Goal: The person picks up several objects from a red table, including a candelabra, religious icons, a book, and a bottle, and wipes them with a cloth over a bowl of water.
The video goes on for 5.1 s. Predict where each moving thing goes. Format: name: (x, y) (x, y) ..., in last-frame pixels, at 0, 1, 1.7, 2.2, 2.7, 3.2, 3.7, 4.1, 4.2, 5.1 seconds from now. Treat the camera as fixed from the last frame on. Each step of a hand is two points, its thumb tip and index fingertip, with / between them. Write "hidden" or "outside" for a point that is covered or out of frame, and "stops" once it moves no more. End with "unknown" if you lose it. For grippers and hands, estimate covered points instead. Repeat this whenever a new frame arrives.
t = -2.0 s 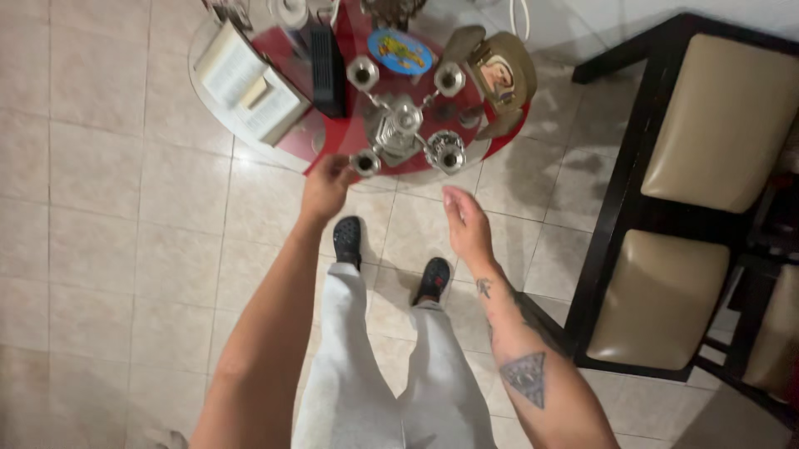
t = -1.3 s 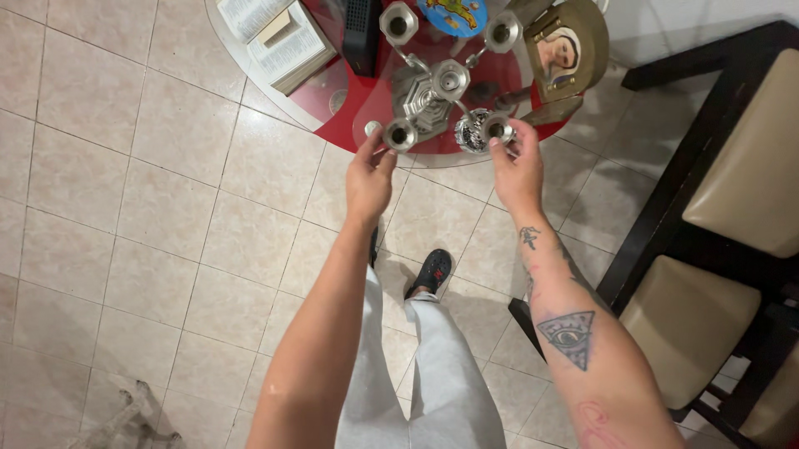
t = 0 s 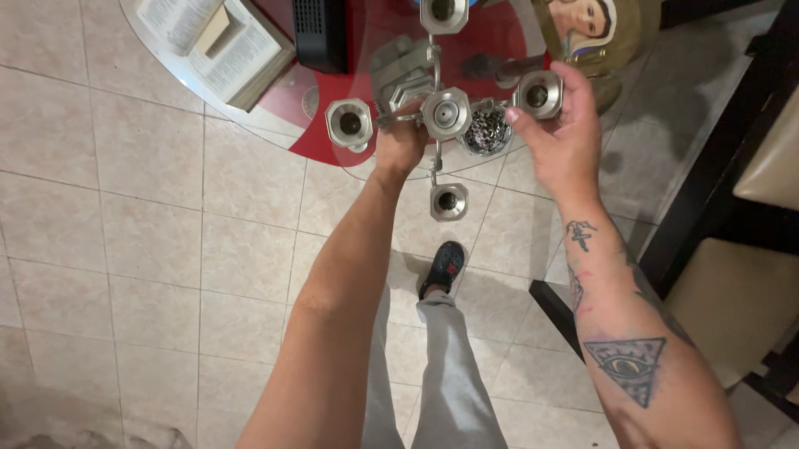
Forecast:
silver five-arm candelabra: (442, 115) hidden outside outside outside outside outside outside stops
green bowl with blue rim: hidden outside outside outside outside outside outside outside outside (798, 368)
left hand: (431, 123)/(434, 99) outside outside outside outside outside outside outside outside outside
right hand: (510, 111)/(552, 61) outside outside outside outside outside outside outside outside/(786, 441) outside

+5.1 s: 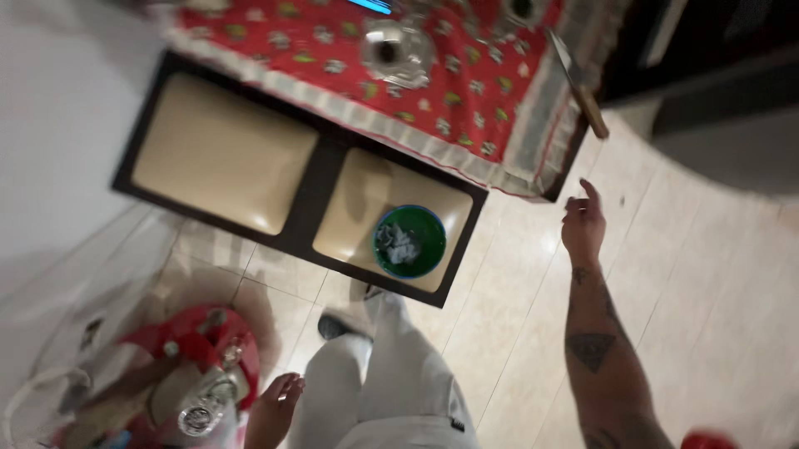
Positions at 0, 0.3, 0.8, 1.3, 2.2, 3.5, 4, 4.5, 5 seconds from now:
small round cut-glass dish: (200, 415) (200, 415) (200, 415) (200, 415) (255, 435) outside (464, 222) (462, 103) (474, 135)
left hand: (300, 387)/(296, 380) (319, 416)/(313, 403) outside outside outside outside (448, 226)/(439, 196) (409, 249)/(399, 231) (365, 304)/(357, 290)
right hand: (573, 204)/(579, 195) (503, 246)/(503, 232) outside outside outside outside (459, 256)/(476, 185) (444, 138)/(471, 82) (451, 158)/(491, 111)

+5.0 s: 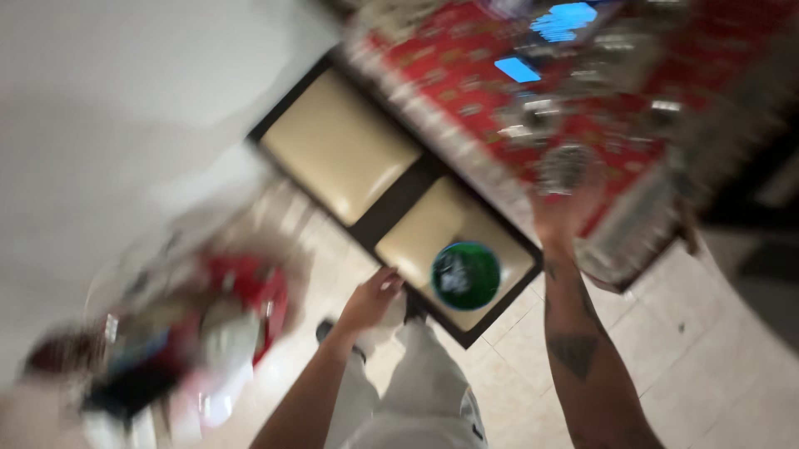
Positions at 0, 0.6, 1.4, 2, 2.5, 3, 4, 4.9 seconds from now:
small round cut-glass dish: (564, 170) (514, 64) stops
gold folding Virgin Mary icon: (180, 332) (180, 332) (180, 332) (166, 294) (150, 348) outside (277, 440) (384, 269)
left hand: (398, 283)/(394, 270) (242, 422)/(243, 401) (61, 431)/(63, 419) (103, 327)/(109, 321) (73, 395)/(68, 395) outside outside/(232, 400) (356, 225)/(368, 213)
right hand: (527, 190)/(582, 161) (276, 366)/(265, 334) (177, 358)/(193, 339) (164, 320)/(186, 327) (164, 352)/(182, 348) outside (236, 437)/(266, 407) (392, 239)/(427, 215)

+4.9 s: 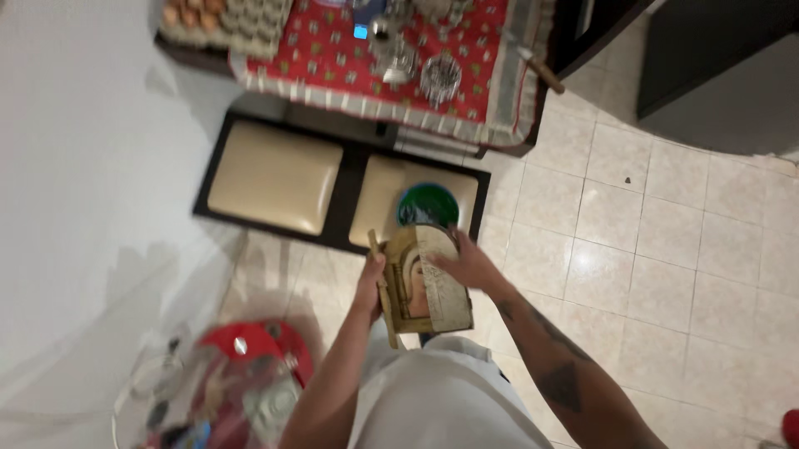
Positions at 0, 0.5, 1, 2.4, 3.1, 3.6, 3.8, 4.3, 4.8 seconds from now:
gold folding Virgin Mary icon: (422, 282) (455, 174) (514, 67) hidden hidden hidden hidden hidden hidden
blue decorative map plate: (228, 422) (228, 422) (228, 422) (228, 422) (228, 422) (228, 422) (232, 366) (232, 366) (315, 347)
left hand: (386, 255)/(386, 240) (457, 154)/(435, 155) (465, 129)/(444, 125) (369, 401)/(357, 402) outside outside outside outside (165, 431)/(165, 426)
right hand: (428, 251)/(443, 217) (475, 174)/(486, 173) (517, 101)/(529, 91) (445, 211)/(443, 211) (262, 397)/(265, 390) (167, 447)/(155, 441) (158, 444)/(147, 438) outside (225, 422)/(231, 411)

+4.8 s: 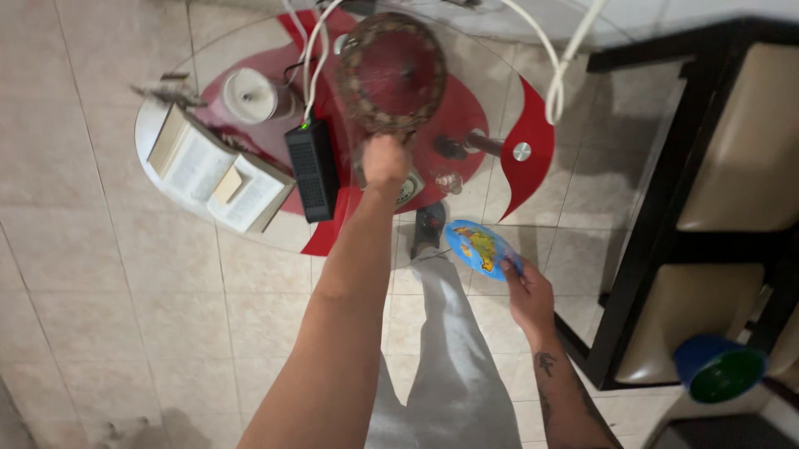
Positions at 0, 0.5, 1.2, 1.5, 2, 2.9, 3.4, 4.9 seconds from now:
blue decorative map plate: (482, 249) (540, 322) outside outside outside outside outside hidden
small black plate stand: (395, 135) (474, 329) outside outside outside outside hidden hidden
left hand: (407, 139)/(404, 130) (480, 320)/(478, 314) outside outside outside outside outside (726, 283)/(716, 261)
right hand: (504, 265)/(505, 257) (597, 375)/(579, 367) outside outside outside outside outside outside

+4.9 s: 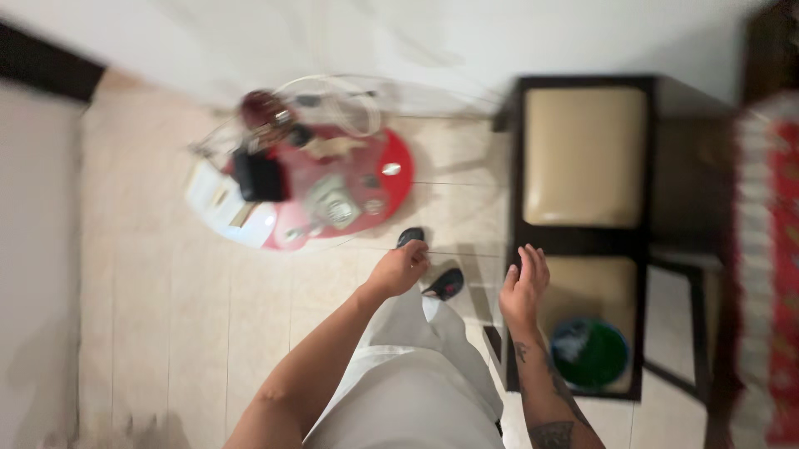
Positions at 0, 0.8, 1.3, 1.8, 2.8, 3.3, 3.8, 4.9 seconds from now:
dark red beaded lampshade: (266, 114) (266, 114) (266, 114) (266, 114) (303, 126) (325, 273) (333, 286) (380, 310)
black lamp base: (298, 133) (298, 133) (298, 133) (298, 133) (298, 133) (270, 149) (256, 144) (354, 222)
left hand: (424, 264)/(425, 249) (149, 278)/(150, 271) (110, 240)/(113, 235) (123, 191)/(129, 188) (161, 133)/(163, 122) (204, 118)/(199, 102) (193, 122)/(189, 107) (280, 230)/(292, 218)
right hand: (513, 267)/(522, 248) (221, 245)/(217, 230) (192, 181)/(191, 169) (169, 113)/(191, 74) (177, 73)/(199, 69) (272, 209)/(280, 205) (282, 248)/(295, 229) (376, 344)/(364, 291)

